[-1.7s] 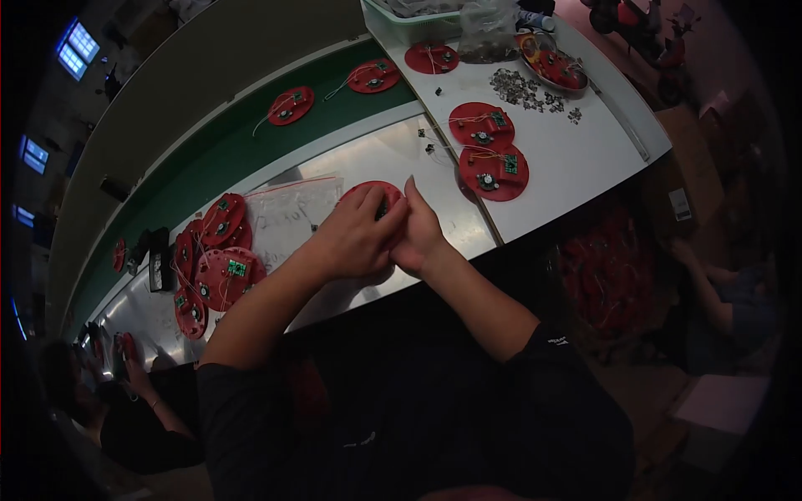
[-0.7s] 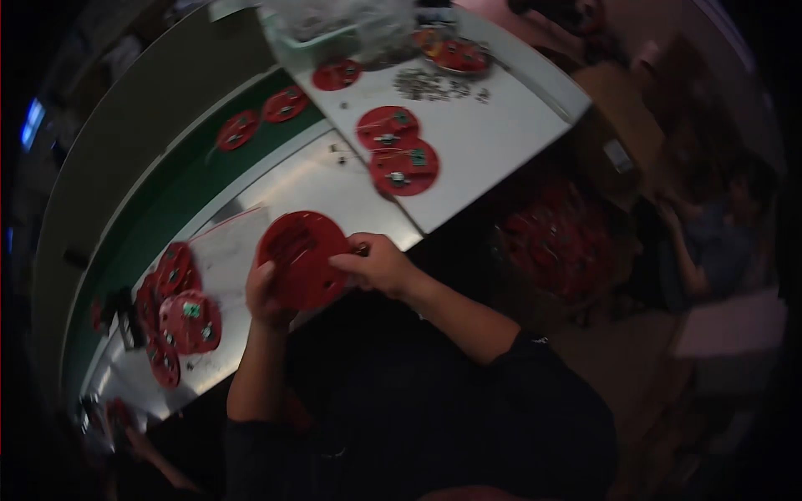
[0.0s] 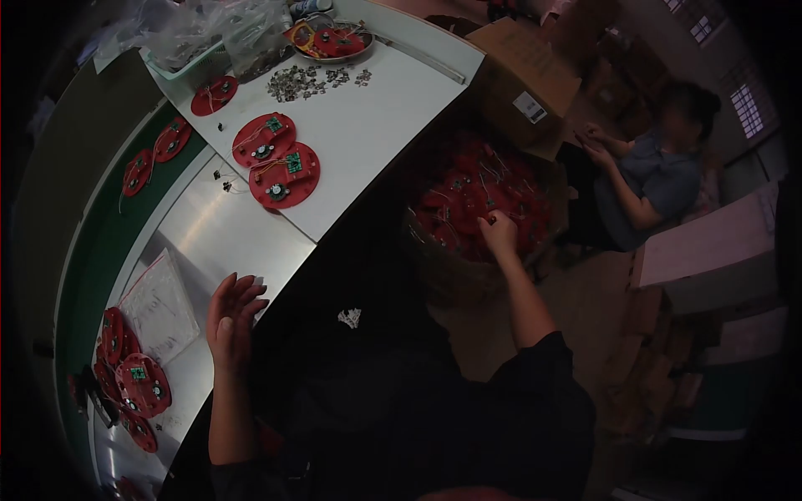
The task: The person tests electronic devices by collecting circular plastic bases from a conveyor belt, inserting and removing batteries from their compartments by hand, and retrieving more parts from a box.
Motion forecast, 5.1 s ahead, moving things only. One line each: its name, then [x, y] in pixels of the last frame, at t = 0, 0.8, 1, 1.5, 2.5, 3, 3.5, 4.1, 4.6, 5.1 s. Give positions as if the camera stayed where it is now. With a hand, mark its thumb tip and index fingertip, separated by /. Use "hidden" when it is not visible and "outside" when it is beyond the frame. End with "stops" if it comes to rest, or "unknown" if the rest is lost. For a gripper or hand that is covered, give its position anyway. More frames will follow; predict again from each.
red circular plastic base: [172, 139] [172, 139] [174, 134] [133, 180] [263, 341] [273, 355] [284, 356] [284, 362] [291, 367] [293, 365]
black and copper battery: hidden hidden hidden hidden [286, 314] [280, 348] [275, 330] [265, 340] [276, 344] [283, 339]
black and copper battery: hidden hidden hidden hidden [296, 297] [296, 348] [286, 327] [277, 343] hidden hidden
black and copper battery: hidden hidden hidden hidden [307, 293] [301, 313] [296, 331] [285, 348] [286, 331] [288, 315]
left hand: [226, 321]/[234, 274] [163, 196]/[159, 187] [172, 136]/[165, 128] [124, 166]/[123, 150] [223, 339]/[242, 318] [238, 345]/[254, 327] [254, 343]/[268, 327] [256, 344]/[270, 331] [261, 350]/[275, 336] [258, 351]/[274, 335]
right hand: [479, 218]/[488, 218] [423, 227]/[420, 222] [408, 256]/[407, 247] [379, 283]/[371, 274] [290, 298]/[277, 291] [290, 343]/[279, 337] [280, 340]/[262, 327] [268, 341]/[255, 334] [280, 345]/[271, 343] [282, 346]/[288, 321]

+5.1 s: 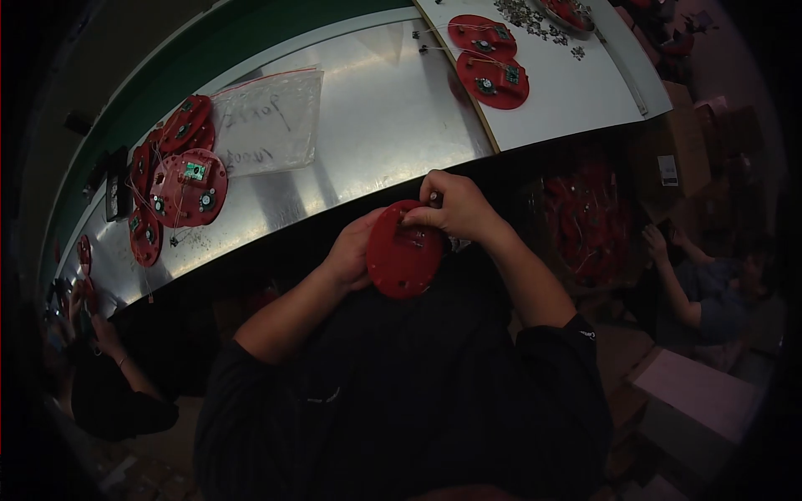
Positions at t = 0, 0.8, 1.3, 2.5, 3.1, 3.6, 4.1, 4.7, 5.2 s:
red circular plastic base: [403, 249] [402, 239] [400, 238] [398, 247] [400, 242] [399, 247] [396, 243] [391, 235] [392, 234]
black and copper battery: [412, 218] [411, 208] [409, 206] [412, 215] [414, 211] [411, 214] [407, 211] [401, 201] [403, 201]
black and copper battery: hidden [450, 211] [437, 214] [409, 223] [410, 220] [408, 225] [405, 221] [398, 213] [400, 212]
black and copper battery: [435, 198] [465, 221] [466, 219] hidden [444, 202] [440, 208] [450, 206] [450, 203] [440, 281]
left hand: [386, 215]/[411, 209] [383, 212]/[411, 201] [379, 209]/[406, 200] [382, 212]/[411, 207] [379, 214]/[406, 204] [380, 216]/[408, 207] [374, 211]/[401, 205] [368, 206]/[396, 197] [370, 205]/[396, 198]
right hand: [409, 225]/[428, 204] [443, 216]/[440, 195] [436, 221]/[438, 204] [419, 239]/[430, 215] [418, 230]/[424, 206] [418, 228]/[418, 214] [446, 216]/[435, 197] [448, 218]/[448, 187] [442, 289]/[442, 278]

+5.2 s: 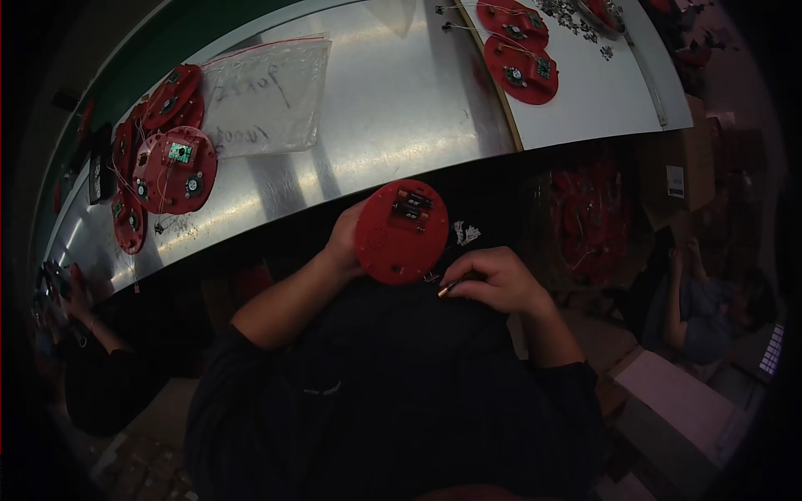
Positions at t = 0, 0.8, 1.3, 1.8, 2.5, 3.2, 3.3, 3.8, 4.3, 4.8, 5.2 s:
red circular plastic base: [401, 232] [405, 237] [404, 243] [403, 243] [409, 217] [416, 213] [418, 213] [403, 102] [411, 94] [370, 56] [369, 51]
black and copper battery: [415, 197] [426, 202] [423, 208] [424, 208] [422, 179] [425, 175] [429, 175] [424, 48] hidden hidden hidden
black and copper battery: [411, 208] [421, 212] [419, 215] [418, 218] [418, 193] [422, 188] [426, 189] [419, 69] hidden hidden hidden
black and copper battery: [450, 287] [420, 227] [413, 233] [412, 232] [414, 208] [420, 203] [423, 204] [410, 87] hidden hidden hidden
left hand: [378, 199]/[408, 192] [393, 203]/[420, 196] [395, 209]/[420, 201] [386, 208]/[417, 204] [368, 186]/[409, 177] [384, 186]/[422, 171] [386, 183]/[424, 168] [360, 68]/[413, 8] [406, 102]/[436, 60] [367, 59]/[372, 19] [364, 57]/[370, 17]
right hand: [451, 296]/[452, 284] [418, 234]/[420, 220] [411, 236]/[413, 229] [418, 237]/[423, 234] [458, 218]/[470, 178] [424, 250]/[460, 176] [445, 227]/[468, 171] [490, 126]/[424, 140] [447, 51]/[390, 43] [389, 67]/[382, 74] [440, 196]/[437, 194]

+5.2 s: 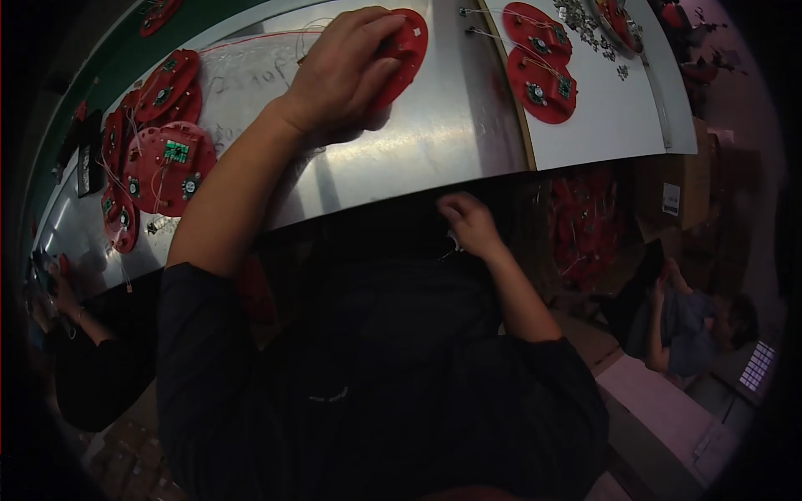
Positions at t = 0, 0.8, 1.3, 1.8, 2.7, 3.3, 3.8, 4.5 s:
red circular plastic base: [396, 58] [383, 68] [372, 53] [396, 105] [487, 229] [592, 247] hidden hidden
left hand: [390, 63]/[402, 20] [378, 64]/[393, 27] [337, 40]/outside [332, 74]/[393, 46] [480, 193]/[512, 191] [429, 222]/[442, 213] [414, 208]/[423, 206] [426, 203]/[426, 205]
right hand: [447, 205]/[443, 202] [450, 193]/[445, 199] [510, 228]/[500, 228] [560, 229]/[532, 224] [515, 254]/[505, 250] [598, 266]/[590, 266] [554, 271]/[553, 261] [545, 260]/[541, 251]

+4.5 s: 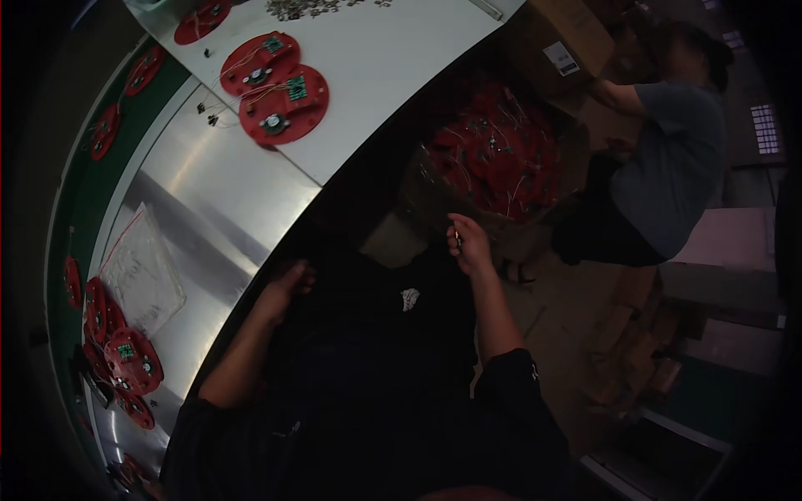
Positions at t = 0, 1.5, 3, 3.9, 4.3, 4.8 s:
left hand: [298, 265]/[307, 262] [448, 157]/[427, 149] [469, 195]/[446, 177] [469, 199]/[443, 178] [470, 197]/[442, 176] [441, 159]/[418, 148]
right hand: [457, 221]/[449, 215] [507, 217]/[486, 233] [520, 225]/[504, 237] [522, 237]/[513, 244] [525, 236]/[512, 242] [522, 240]/[514, 250]

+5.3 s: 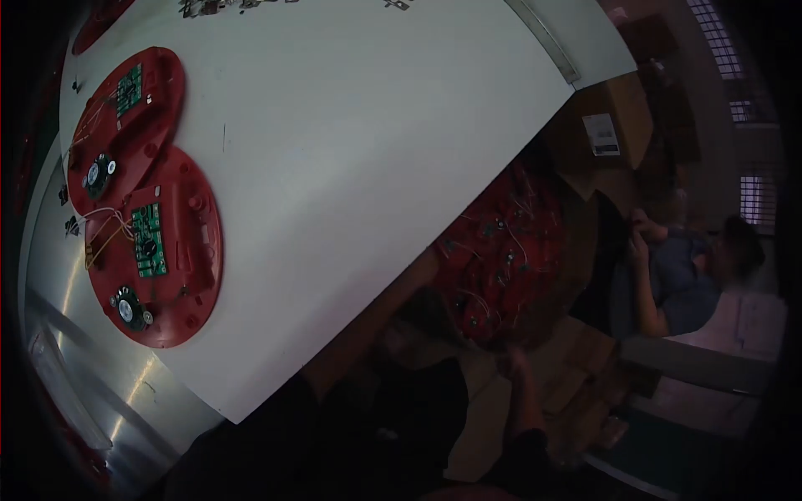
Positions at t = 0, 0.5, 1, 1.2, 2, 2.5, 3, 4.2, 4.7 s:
cardboard box of red bases: [504, 257] [504, 254] [502, 253] [503, 257] [498, 271] [489, 287] [498, 323] [512, 351] [512, 351]
left hand: [434, 245]/[422, 220] [431, 259]/[417, 255] [418, 275]/[414, 277] [426, 274]/[419, 272] [407, 331]/[389, 299] [408, 387]/[395, 355] [384, 426]/[366, 390] [291, 474]/[270, 448] unknown
right hand: [505, 338]/[499, 346] [498, 353]/[493, 355] [493, 364]/[488, 365] [493, 358]/[488, 360] [499, 358]/[494, 357] [497, 359]/[489, 360] [485, 370]/[480, 369] [419, 442]/[419, 437] [422, 453]/[419, 450]

